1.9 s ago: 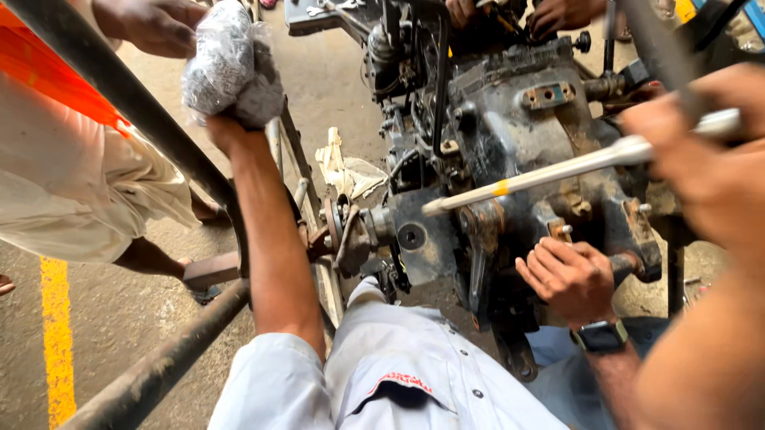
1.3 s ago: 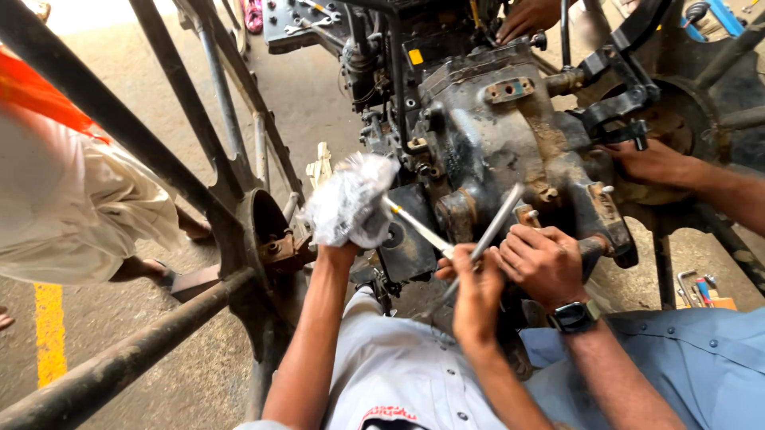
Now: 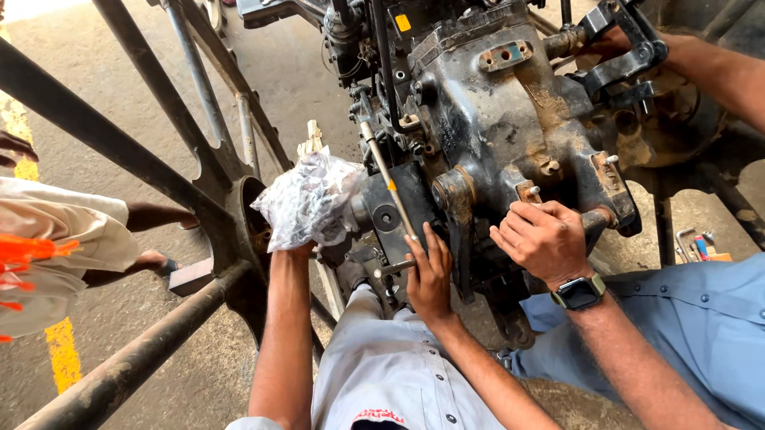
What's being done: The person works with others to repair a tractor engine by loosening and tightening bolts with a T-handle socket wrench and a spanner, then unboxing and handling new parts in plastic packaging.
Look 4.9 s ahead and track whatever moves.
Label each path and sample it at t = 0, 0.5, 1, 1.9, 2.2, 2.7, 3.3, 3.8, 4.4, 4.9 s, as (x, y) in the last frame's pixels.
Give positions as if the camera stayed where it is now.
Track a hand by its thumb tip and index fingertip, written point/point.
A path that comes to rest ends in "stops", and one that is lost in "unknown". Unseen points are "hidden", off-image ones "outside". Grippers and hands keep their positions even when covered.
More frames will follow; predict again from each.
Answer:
small plastic bag of rags: hidden hidden hidden (347, 159) (325, 146) outside outside stops
large clear plastic bag of rags: (313, 201) (330, 210) (348, 202) (486, 163) (496, 129) (528, 74) (520, 35) (619, 44) (571, 181) (604, 204)
left hand: (315, 178)/(327, 167) (323, 193)/(330, 182) (313, 170)/(312, 154) (290, 136)/(300, 135) (266, 107)/(278, 108) outside outside (544, 18)/outside (545, 176)/(556, 168) (550, 234)/(571, 224)
right hand: (526, 212)/(537, 191) (521, 216)/(529, 194) (546, 203)/(542, 208) (521, 190)/(523, 161) (526, 159)/(556, 131) (547, 108)/(600, 72) (557, 64)/(604, 27) (682, 95)/(728, 31) (681, 125)/(650, 139) (625, 130)/(584, 128)

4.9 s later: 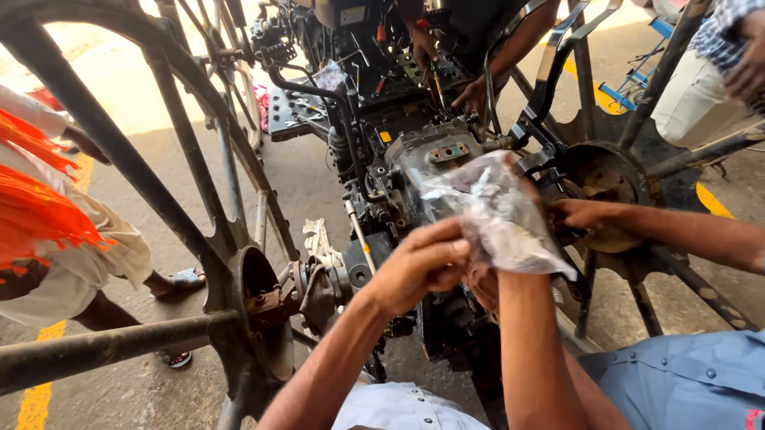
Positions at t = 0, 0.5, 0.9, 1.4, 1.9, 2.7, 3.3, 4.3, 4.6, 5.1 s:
large clear plastic bag of rags: (496, 217) (459, 219) (468, 219) (476, 218) (464, 223) (454, 232) (406, 303) (319, 60) (320, 78) (320, 78)
grey-beige cloth rag: hidden hidden (386, 189) (384, 181) (382, 170) (388, 170) (313, 161) (252, 161) (330, 150) (380, 196)
left hand: (458, 240)/(479, 237) (428, 213)/(432, 203) (374, 183)/(380, 179) (371, 161)/(379, 162) (366, 141)/(376, 117) (413, 191)/(408, 198) (258, 90)/(272, 79) (233, 112)/(247, 110) (330, 115)/(343, 106) (374, 154)/(384, 144)
right hand: (493, 165)/(477, 170) (470, 211)/(484, 172) (483, 200)/(500, 164) (490, 199)/(502, 164) (484, 212)/(494, 172) (466, 204)/(479, 177) (422, 272)/(409, 225) outside (352, 149)/(342, 131) (389, 168)/(386, 158)

